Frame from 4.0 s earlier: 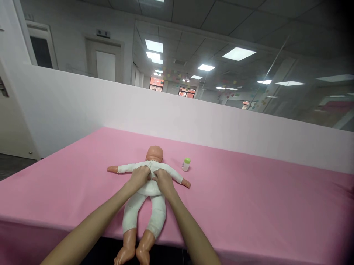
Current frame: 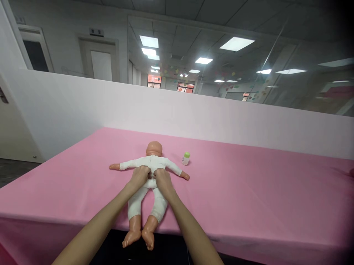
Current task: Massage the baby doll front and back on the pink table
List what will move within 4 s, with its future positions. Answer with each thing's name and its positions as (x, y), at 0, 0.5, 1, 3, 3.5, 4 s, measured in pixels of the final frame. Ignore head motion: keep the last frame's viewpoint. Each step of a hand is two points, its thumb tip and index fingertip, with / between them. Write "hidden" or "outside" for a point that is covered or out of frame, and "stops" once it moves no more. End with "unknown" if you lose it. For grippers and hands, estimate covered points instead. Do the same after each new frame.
left hand: (151, 174)/(149, 178) (151, 183)/(150, 185) (150, 161)/(150, 162) (150, 175)/(147, 179) (147, 177)/(145, 181) (150, 174)/(148, 179)
right hand: (156, 175)/(154, 179) (156, 184)/(153, 187) (159, 160)/(158, 162) (155, 175)/(156, 179) (156, 178)/(153, 181) (154, 177)/(156, 183)

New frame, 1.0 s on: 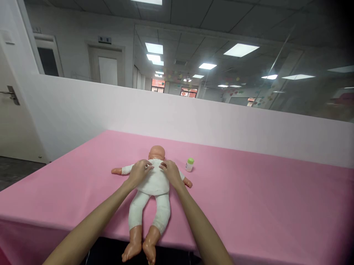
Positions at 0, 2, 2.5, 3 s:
left hand: (152, 166)/(152, 168) (152, 181)/(149, 186) (149, 184)/(147, 188) (152, 181)/(149, 185)
right hand: (162, 166)/(161, 168) (157, 181)/(158, 186) (158, 185)/(155, 188) (156, 184)/(158, 190)

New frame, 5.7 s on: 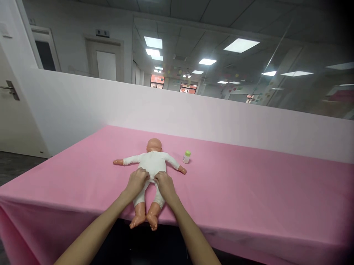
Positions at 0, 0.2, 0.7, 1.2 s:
left hand: (148, 177)/(148, 182) (150, 172)/(148, 177) (158, 148)/(148, 139) (163, 149)/(150, 139)

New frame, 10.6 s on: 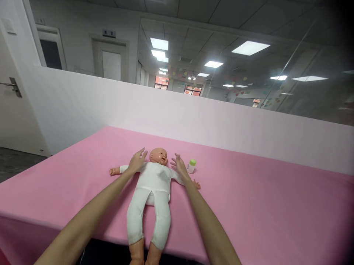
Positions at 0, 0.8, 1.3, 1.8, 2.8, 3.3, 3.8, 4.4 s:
left hand: (146, 151)/(146, 149) (153, 146)/(156, 155) unknown
right hand: (178, 155)/(174, 154) (165, 152)/(161, 154) (164, 153)/(164, 152) (187, 153)/(182, 156) (172, 165)/(177, 153) (131, 180)/(144, 157) (141, 176)/(151, 154) (167, 158)/(164, 152)

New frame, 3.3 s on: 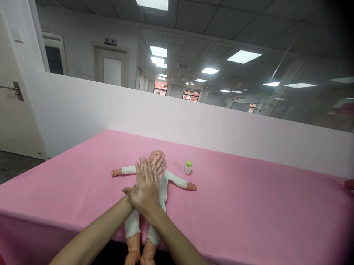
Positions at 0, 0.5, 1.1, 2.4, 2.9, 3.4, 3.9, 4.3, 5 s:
left hand: (134, 164)/(140, 155) (141, 165)/(156, 161) (149, 158)/(165, 161) (156, 151)/(154, 158) (157, 152)/(155, 158) (159, 152)/(154, 159) (158, 155)/(154, 159) (155, 162)/(158, 155) (157, 164)/(156, 157)
right hand: (130, 178)/(142, 157) (139, 174)/(149, 154) (164, 159)/(162, 154) (164, 153)/(162, 159) (163, 153)/(161, 157) (161, 153)/(161, 156) (161, 157)/(161, 156) (162, 163)/(161, 153) (159, 165)/(159, 154)

